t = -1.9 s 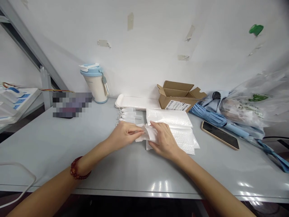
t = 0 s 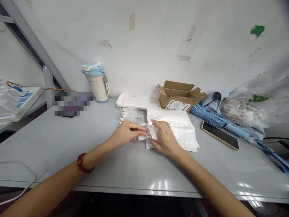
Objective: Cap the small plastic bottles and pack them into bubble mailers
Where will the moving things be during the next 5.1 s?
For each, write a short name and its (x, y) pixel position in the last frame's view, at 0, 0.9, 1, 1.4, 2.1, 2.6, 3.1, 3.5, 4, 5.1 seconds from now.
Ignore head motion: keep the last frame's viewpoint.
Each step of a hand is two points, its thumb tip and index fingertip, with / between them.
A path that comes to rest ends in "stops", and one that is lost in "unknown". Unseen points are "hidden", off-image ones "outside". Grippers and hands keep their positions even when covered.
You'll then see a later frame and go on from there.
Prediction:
white bubble mailer: (170, 136) (177, 130) (177, 126) (168, 113) (159, 110) (166, 105) (173, 110) (193, 111) (180, 115) (176, 108)
left hand: (146, 133)/(148, 132) (147, 138)/(142, 136) (147, 136)/(140, 135) (144, 126)/(141, 130) (144, 137)/(141, 133) (144, 125)/(144, 129) (144, 133)/(152, 125) (147, 126)/(148, 129) (151, 116)/(152, 114) (140, 101)/(139, 102)
right hand: (153, 137)/(151, 120) (150, 143)/(147, 126) (149, 142)/(146, 126) (154, 132)/(148, 118) (150, 134)/(143, 125) (156, 131)/(150, 130) (160, 132)/(153, 134) (160, 125)/(160, 123) (162, 124)/(160, 116) (163, 125)/(159, 114)

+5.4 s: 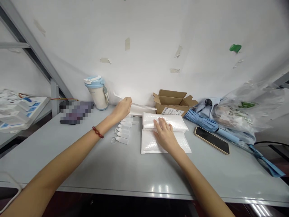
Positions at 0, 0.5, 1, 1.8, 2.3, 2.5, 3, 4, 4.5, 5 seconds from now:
white bubble mailer: (135, 105) (135, 112) (148, 120) (159, 139) (162, 129) (162, 130) (161, 130) stops
small clear plastic bottle with keyring: hidden hidden hidden (126, 124) (126, 124) (126, 124) (126, 124) (136, 126) hidden hidden
left hand: (130, 104)/(132, 104) (129, 121)/(132, 119) (130, 122)/(132, 115) (142, 135)/(138, 140) (123, 116)/(121, 120) (117, 117)/(118, 119) (119, 123)/(119, 124) (131, 125)/(131, 127) (124, 120)/(126, 119) (121, 117)/(122, 119)
right hand: (157, 131)/(154, 121) (152, 130)/(157, 117) (162, 130)/(151, 120) (148, 145)/(143, 127) (160, 133)/(154, 122) (160, 132)/(154, 121) (159, 133)/(154, 122) (154, 136)/(150, 125) (155, 136)/(151, 125) (156, 135)/(153, 124)

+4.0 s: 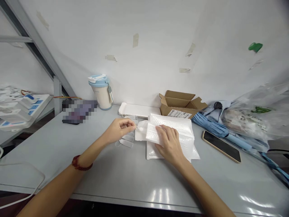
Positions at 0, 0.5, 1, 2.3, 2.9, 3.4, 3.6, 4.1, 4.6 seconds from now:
small clear plastic bottle with keyring: (132, 122) (132, 122) (131, 120) (131, 118) (131, 118) (134, 119) (142, 127) (145, 130) hidden
left hand: (137, 128)/(136, 130) (129, 121)/(131, 121) (126, 119)/(126, 120) (124, 119)/(125, 119) (124, 114)/(124, 117) (124, 113)/(125, 116) (132, 121)/(133, 124) (138, 129)/(140, 131) (140, 131)/(142, 131)

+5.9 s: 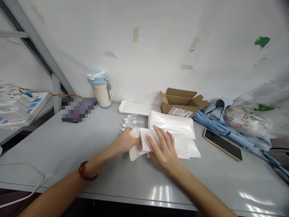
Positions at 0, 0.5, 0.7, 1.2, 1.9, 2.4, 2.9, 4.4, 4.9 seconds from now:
white bubble mailer: (161, 143) (168, 138) (170, 138) (183, 137) (181, 146) stops
white bubble mailer: (140, 108) (140, 108) (140, 108) (140, 108) (140, 108) (140, 108) (142, 109) (162, 128) (169, 143)
right hand: (154, 146)/(147, 136) (161, 139)/(152, 132) (163, 140)/(153, 132) (172, 140)/(160, 134) (167, 133)/(160, 130) (166, 132)/(159, 129) (167, 132)/(160, 129) (165, 137)/(153, 124) (152, 150)/(151, 130)

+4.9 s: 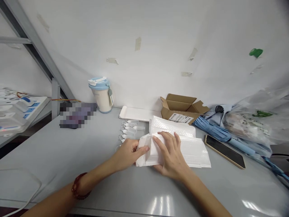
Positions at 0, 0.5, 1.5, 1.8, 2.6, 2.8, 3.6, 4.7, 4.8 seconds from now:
white bubble mailer: (172, 151) (169, 143) (169, 143) (166, 146) (170, 141) (170, 141) (168, 147) (167, 148) (165, 151)
small clear plastic bottle with keyring: (128, 150) (128, 150) (139, 137) hidden hidden hidden hidden hidden hidden
left hand: (149, 148)/(142, 157) (138, 133)/(131, 142) (130, 140)/(128, 142) (140, 140)/(142, 143) (122, 140)/(118, 143) (120, 135)/(117, 139) (139, 144)/(140, 149) (137, 145)/(134, 150) (142, 145)/(135, 155)
right hand: (154, 159)/(152, 138) (162, 146)/(161, 131) (161, 144)/(159, 133) (158, 148)/(155, 136) (162, 143)/(161, 132) (162, 143)/(161, 132) (160, 149)/(156, 137) (161, 150)/(157, 137) (160, 152)/(155, 138)

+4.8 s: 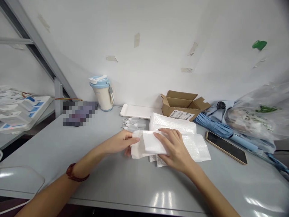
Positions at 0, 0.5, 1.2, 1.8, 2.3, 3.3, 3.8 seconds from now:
white bubble mailer: (165, 145) (177, 145) (186, 131) (180, 130) (179, 132) stops
white bubble mailer: (140, 112) (140, 112) (140, 112) (140, 112) (143, 112) (156, 117) (162, 127)
left hand: (142, 140)/(136, 150) (145, 137)/(145, 146) (151, 134)/(149, 141) (134, 112)/(135, 112) (131, 114)/(131, 116) (135, 126)/(138, 126) (135, 123)/(134, 116)
right hand: (161, 147)/(155, 134) (163, 149)/(152, 140) (170, 139)/(170, 135) (164, 136)/(164, 126) (163, 136)/(164, 126) (166, 139)/(165, 131) (170, 137)/(159, 126)

